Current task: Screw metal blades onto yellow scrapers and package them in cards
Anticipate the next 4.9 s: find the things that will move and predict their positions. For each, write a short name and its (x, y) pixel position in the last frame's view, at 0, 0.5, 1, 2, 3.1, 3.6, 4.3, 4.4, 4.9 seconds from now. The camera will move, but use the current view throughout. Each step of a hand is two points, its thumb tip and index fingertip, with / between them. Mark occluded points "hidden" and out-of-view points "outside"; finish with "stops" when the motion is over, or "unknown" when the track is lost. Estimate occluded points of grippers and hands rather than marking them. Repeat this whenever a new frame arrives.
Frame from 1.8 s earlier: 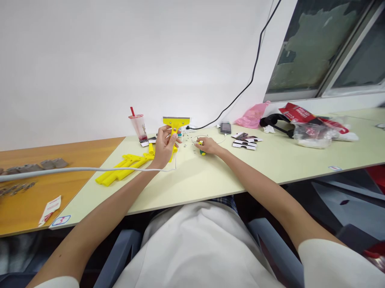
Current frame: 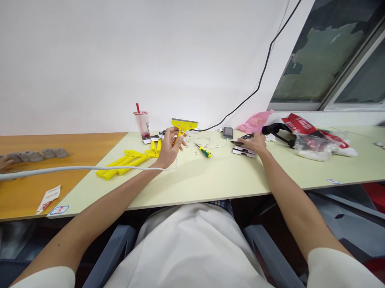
yellow scraper with fitted blade: (181, 134) (172, 127) (163, 126) (169, 131) (164, 128) (166, 128) (174, 129) stops
black and white packaging card: (247, 138) (206, 119) (182, 142) hidden (179, 144) (179, 142) (180, 142) (182, 141) (186, 135)
left hand: (184, 135)/(179, 131) (177, 128)/(170, 123) (166, 121)/(162, 121) (174, 126)/(168, 129) (168, 122)/(162, 124) (172, 123)/(165, 126) (181, 128)/(180, 125) (183, 129)/(182, 127) (184, 132)/(180, 127)
right hand: (238, 139)/(251, 135) (197, 124)/(215, 103) (178, 154)/(186, 128) unknown

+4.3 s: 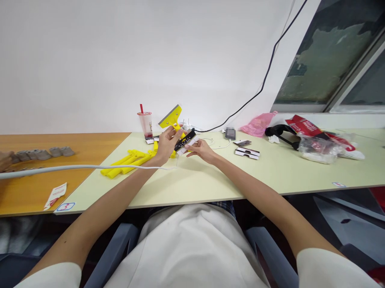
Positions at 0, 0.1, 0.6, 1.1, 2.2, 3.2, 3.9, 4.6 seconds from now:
black and white packaging card: (186, 142) (187, 141) (190, 135) (193, 139) (188, 133) (173, 123) (167, 122) (176, 125)
left hand: (184, 128)/(183, 126) (186, 130)/(185, 128) (187, 132)/(183, 128) (189, 135)/(188, 128) (190, 139)/(186, 129) (172, 123)/(169, 123) (166, 119)/(165, 118) (176, 127)/(173, 127)
right hand: (185, 147)/(184, 143) (185, 146)/(184, 143) (186, 141)/(187, 139) (184, 146)/(190, 150) (183, 146)/(190, 130) (185, 149)/(187, 145) (181, 148)/(186, 151) (185, 143)/(187, 147)

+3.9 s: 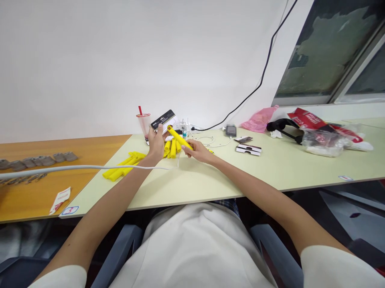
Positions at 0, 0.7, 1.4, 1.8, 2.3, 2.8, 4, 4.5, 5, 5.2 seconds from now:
yellow scraper with fitted blade: (174, 134) (180, 134) (183, 132) (185, 134) (186, 135) (186, 136) (175, 144) stops
black and white packaging card: (164, 122) (174, 125) (178, 121) (178, 124) (178, 131) (176, 132) stops
yellow scraper handle: hidden hidden hidden hidden hidden hidden (154, 154) (143, 158) (154, 131) (160, 115)
left hand: (163, 120)/(162, 119) (174, 127)/(171, 127) (181, 131)/(175, 126) (178, 133)/(169, 120) (172, 129)/(178, 131) (185, 137)/(180, 131) (172, 125)/(170, 126) (152, 161)/(147, 156) unknown
right hand: (180, 148)/(185, 150) (184, 142)/(186, 147) (185, 141)/(184, 140) (184, 144)/(185, 138) (186, 142)/(185, 131) (191, 142)/(187, 132) (183, 152)/(179, 145) (183, 153)/(179, 149) (189, 146)/(185, 142) (190, 146)/(186, 141)

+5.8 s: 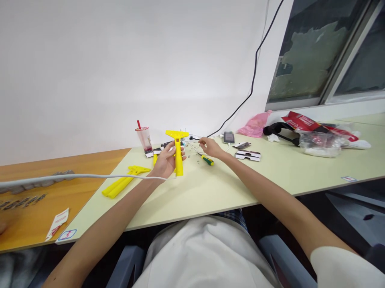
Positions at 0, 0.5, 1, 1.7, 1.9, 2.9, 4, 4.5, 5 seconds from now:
yellow scraper handle: (178, 150) (186, 160) (163, 148) (158, 146) (156, 145) (151, 144) (167, 148) (171, 149) (180, 136)
bunch of yellow plates and blades: hidden hidden hidden (171, 161) (167, 160) (166, 160) (181, 159) (185, 153) (188, 154)
left hand: (178, 147)/(178, 142) (185, 154)/(183, 147) (162, 140)/(160, 136) (158, 140)/(155, 137) (156, 141)/(153, 139) (151, 144)/(149, 142) (167, 149)/(166, 145) (169, 147)/(170, 140) (180, 137)/(182, 134)
right hand: (200, 146)/(198, 145) (210, 153)/(211, 153) (191, 159)/(189, 160) (177, 161)/(163, 159) (169, 166)/(161, 161) (167, 174)/(163, 169) (183, 172)/(183, 166) (193, 166)/(188, 163) (198, 168)/(188, 163)

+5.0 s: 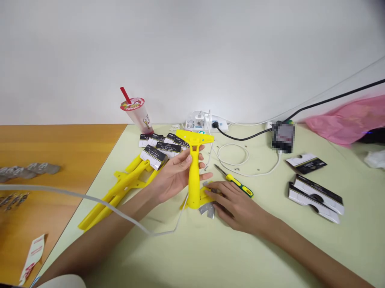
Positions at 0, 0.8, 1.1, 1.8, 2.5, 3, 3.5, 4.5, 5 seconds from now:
yellow scraper handle: (194, 168) (186, 198) (183, 202) (190, 209) (191, 208) (189, 214) (177, 233) (190, 231) (185, 235)
yellow clamp plate: hidden (209, 193) (214, 179) (217, 193) (222, 190) (257, 169) (271, 149) (253, 171) (215, 200)
grey metal blade: hidden (220, 208) (220, 208) (220, 208) (220, 205) (246, 172) (266, 154) (242, 176) (200, 202)
bunch of yellow plates and blades: (205, 200) outside stops
left hand: (195, 157)/(200, 145) (185, 190)/(190, 176) (182, 193)/(186, 179) (193, 202)/(199, 192) (194, 201)/(198, 193) (196, 207)/(193, 195) (176, 228)/(181, 200) (203, 223)/(206, 202) (205, 219)/(201, 207)
right hand: (216, 206)/(202, 195) (207, 195)/(209, 197) (215, 183)/(212, 181) (209, 197)/(219, 198) (210, 190)/(223, 196) (246, 168)/(249, 173) (265, 150)/(267, 148) (236, 175)/(242, 176) (193, 203)/(218, 202)

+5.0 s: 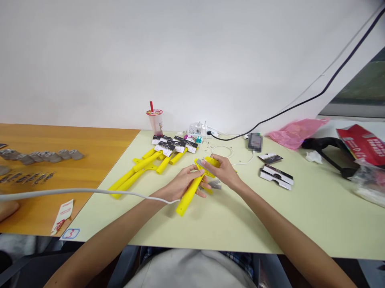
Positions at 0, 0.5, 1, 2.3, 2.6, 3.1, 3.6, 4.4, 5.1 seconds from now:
yellow scraper handle: (193, 186) (194, 188) (206, 133) (201, 135) (198, 137) (193, 139) stops
yellow clamp plate: (212, 162) (215, 162) (240, 97) (221, 109) (223, 111) (220, 117) (216, 120) stops
grey metal blade: (203, 166) (208, 168) (215, 102) (209, 105) (210, 102) (211, 106) (215, 105) stops
left hand: (207, 170)/(203, 171) (209, 168)/(206, 170) (222, 99)/(215, 112) (224, 108)/(218, 120) (223, 103)/(216, 119) (220, 118)/(214, 129) (224, 129)/(217, 134) (222, 128)/(216, 131) (222, 126)/(214, 132)
right hand: (200, 160)/(214, 167) (204, 159)/(211, 169) (230, 90)/(228, 104) (222, 110)/(226, 115) (219, 113)/(221, 118) (217, 119)/(221, 124) (217, 121)/(220, 126) (216, 124)/(220, 127) (217, 123)/(225, 119)

